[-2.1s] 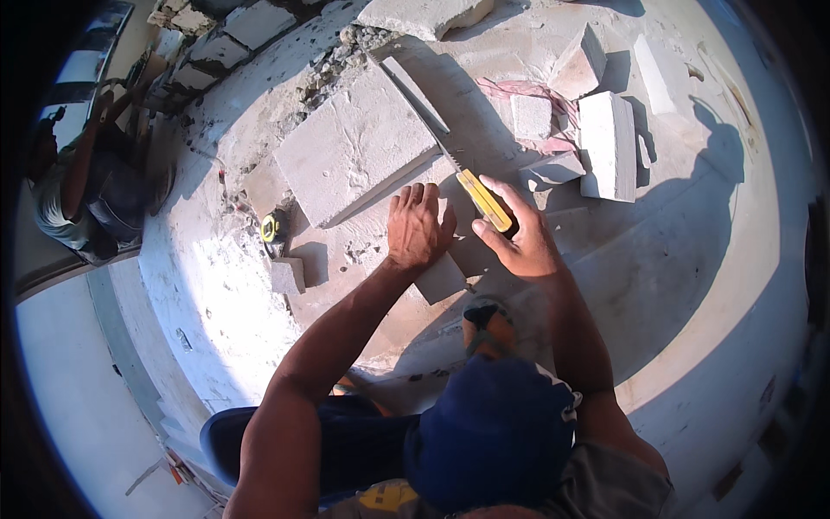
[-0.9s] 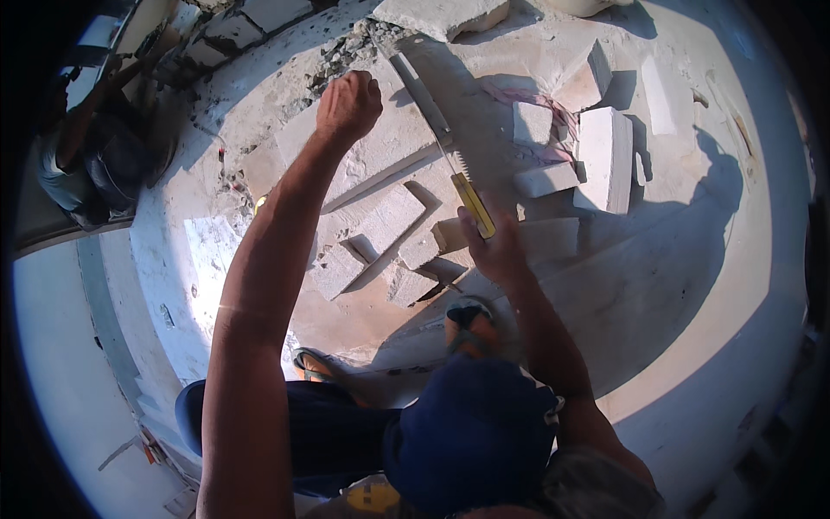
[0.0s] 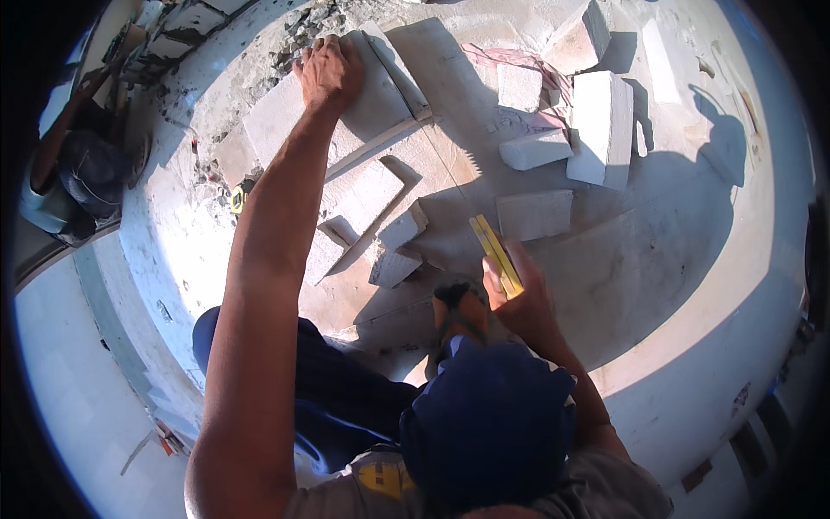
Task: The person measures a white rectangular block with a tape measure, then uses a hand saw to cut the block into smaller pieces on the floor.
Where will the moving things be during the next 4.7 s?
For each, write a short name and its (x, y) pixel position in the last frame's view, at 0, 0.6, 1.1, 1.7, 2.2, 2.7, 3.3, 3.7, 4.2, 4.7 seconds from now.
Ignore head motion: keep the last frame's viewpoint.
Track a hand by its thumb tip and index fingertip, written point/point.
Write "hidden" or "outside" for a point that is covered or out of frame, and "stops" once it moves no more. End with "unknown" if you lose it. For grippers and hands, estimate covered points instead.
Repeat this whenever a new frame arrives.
hand saw with yellow handle: (464, 201) (436, 130) (435, 139) (468, 220) (471, 218) (460, 189) (442, 144) (438, 145) (440, 164) (477, 234)
large white rectangular block: (350, 119) (364, 109) (359, 116) (351, 117) (354, 118) (359, 117) (361, 113) (359, 118) (354, 122) (355, 124)
right hand: (485, 254)/(491, 233) (464, 201)/(470, 193) (463, 212)/(468, 202) (489, 273)/(494, 259) (488, 267)/(494, 254) (482, 248)/(488, 236) (460, 214)/(468, 200) (461, 220)/(469, 205) (464, 230)/(472, 218) (491, 284)/(502, 267)

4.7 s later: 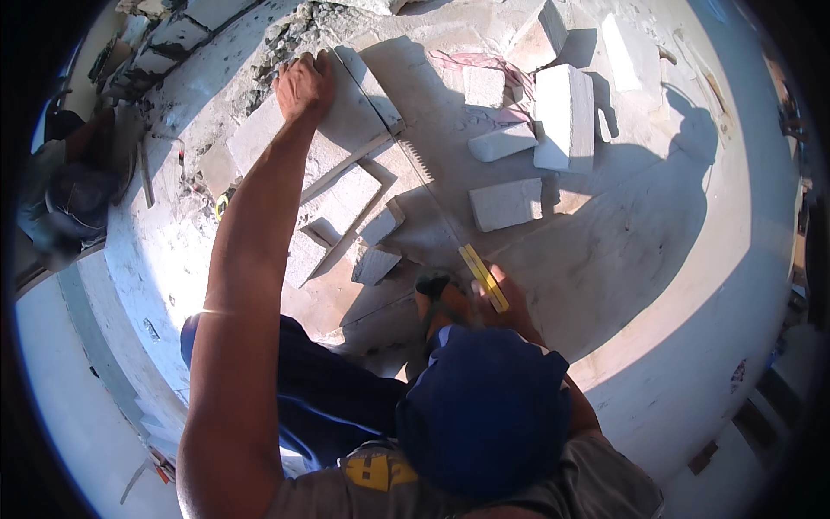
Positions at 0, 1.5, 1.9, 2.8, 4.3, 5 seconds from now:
hand saw with yellow handle: (449, 227) (478, 235) (466, 200) (450, 213) (613, 152) (617, 245)
large white rectangular block: (327, 134) (328, 153) (339, 154) (357, 163) (171, 109) (159, 117)
left hand: (327, 52)/(313, 64) (300, 154)/(269, 108) (299, 179)/(276, 117) (315, 204)/(292, 140) (168, 105)/(148, 94) (204, 132)/(201, 127)
right hand: (467, 273)/(476, 257) (491, 284)/(497, 264) (514, 296)/(516, 267) (511, 302)/(510, 285) (580, 266)/(599, 239) (567, 277)/(595, 274)

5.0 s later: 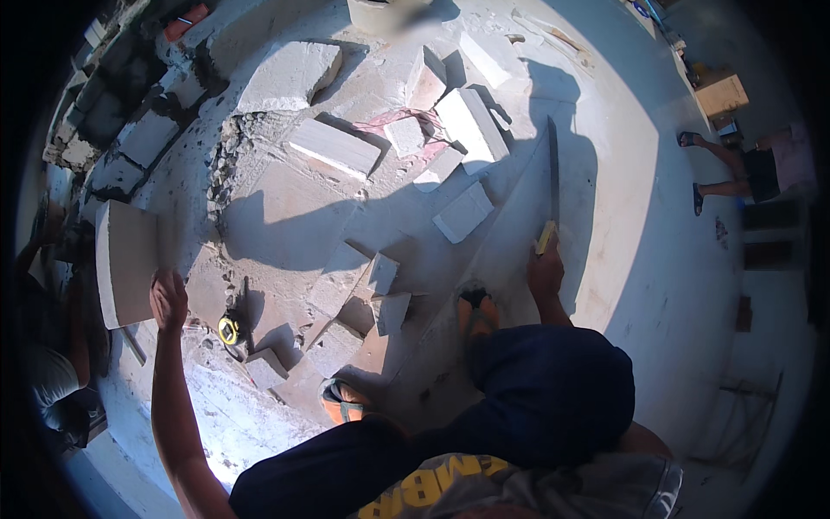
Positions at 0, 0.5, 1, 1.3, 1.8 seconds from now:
white block offcut: (333, 349) (333, 349) (333, 349) (354, 341) (356, 311)
small narrow white block offcut: (381, 274) (381, 274) (379, 272) (346, 231) hidden
wedge-shaped white block offcut: (390, 311) (390, 311) (390, 311) (352, 265) hidden
small square white block offcut: (266, 368) (266, 368) (285, 364) hidden hidden
left hand: (173, 273)/(169, 269) (264, 349)/(238, 326) (295, 382)/(302, 338) (331, 357)/(350, 332) (362, 370)/(376, 342)
right hand: (533, 246)/(552, 230) (478, 259)/(488, 220) (396, 330)/(363, 291) (364, 277)/(335, 240) (438, 205)/(446, 171)

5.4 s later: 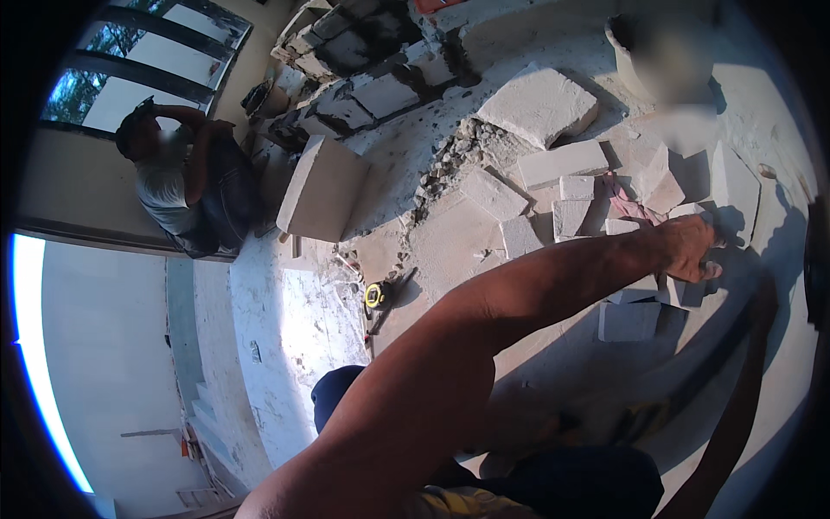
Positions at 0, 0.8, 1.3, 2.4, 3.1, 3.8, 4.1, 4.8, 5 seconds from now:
large white rectangular block: (322, 189) (343, 186) (422, 258) (483, 316) (464, 322) stops
yellow and black tape measure: (376, 296) (376, 296) (376, 296) (376, 296) (375, 294) (366, 323) (366, 297) (378, 291) (375, 290)
left hand: (712, 271)/(703, 249) (341, 198)/(318, 181) (382, 269)/(400, 269) (451, 338)/(458, 350) (404, 303)/(388, 267) (401, 310)/(396, 318) (401, 288)/(402, 288) (416, 279)/(419, 285) (414, 278)/(419, 284)
right hand: (761, 288)/(772, 277) (556, 419)/(566, 422) (549, 390)/(554, 389) (537, 342)/(554, 320) (414, 311)/(417, 300) (462, 269)/(469, 267) (477, 260)/(481, 245) (484, 257)/(484, 244) (484, 256)/(483, 243)

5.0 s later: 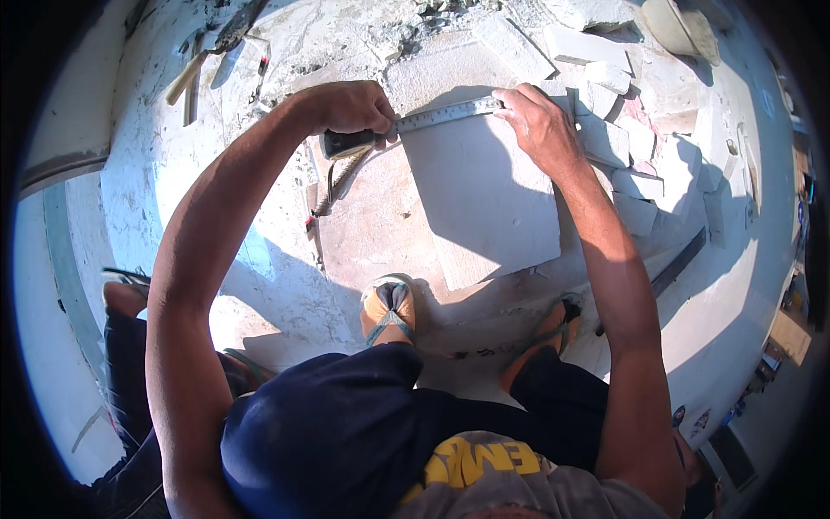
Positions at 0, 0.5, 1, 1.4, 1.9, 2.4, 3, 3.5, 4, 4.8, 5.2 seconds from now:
yellow and black tape measure: (346, 141) (352, 140) (348, 141) (352, 143) (358, 169) (371, 219) (393, 294) (404, 324) hidden hidden hidden
left hand: (388, 131)/(390, 141) (390, 132)/(392, 140) (387, 133)/(384, 142) (388, 133)/(393, 137) (395, 153)/(398, 160) (407, 198)/(406, 209) (426, 271)/(421, 279) (455, 302)/(439, 282) (339, 124)/(310, 91) (491, 134)/(480, 110) (487, 157)/(462, 112)
right hand: (501, 112)/(501, 97) (503, 107)/(501, 91) (500, 104)/(502, 96) (499, 107)/(501, 97) (515, 127)/(513, 126) (522, 177)/(518, 162) (543, 253)/(534, 233) (507, 297)/(502, 277) (573, 195)/(584, 191) (523, 273)/(526, 289) (496, 256)/(487, 254)

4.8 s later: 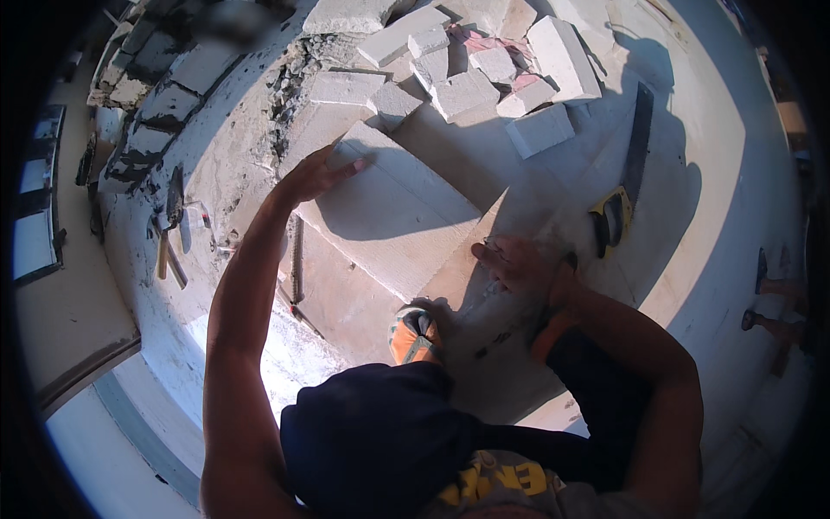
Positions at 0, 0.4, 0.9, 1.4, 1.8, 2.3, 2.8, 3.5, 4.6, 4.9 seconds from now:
hand saw with yellow handle: (632, 175) (632, 175) (632, 175) (630, 167) (659, 151) outside (548, 51) (520, 303) (483, 256) (463, 248)
large white rectangular block: (386, 210) (389, 211) (329, 151) (304, 114) (325, 113) (336, 119) (345, 127) (321, 165) (326, 155) (326, 151)
left hand: (366, 167)/(360, 152) (365, 188)/(341, 166) (313, 149)/(279, 116) (267, 97)/(260, 74) (292, 129)/(267, 90) (337, 158)/(285, 109) (339, 157)/(289, 107) (323, 101)/(281, 105) (316, 100)/(286, 103) (302, 103)/(290, 117)
right hand: (477, 253)/(497, 263) (445, 253)/(444, 256) (517, 226)/(524, 222) (601, 259)/(607, 218) (639, 218)/(649, 205) (694, 145)/(678, 152) (534, 246)/(551, 209) (552, 323)/(545, 275) (545, 316)/(540, 274) (513, 296)/(513, 260)

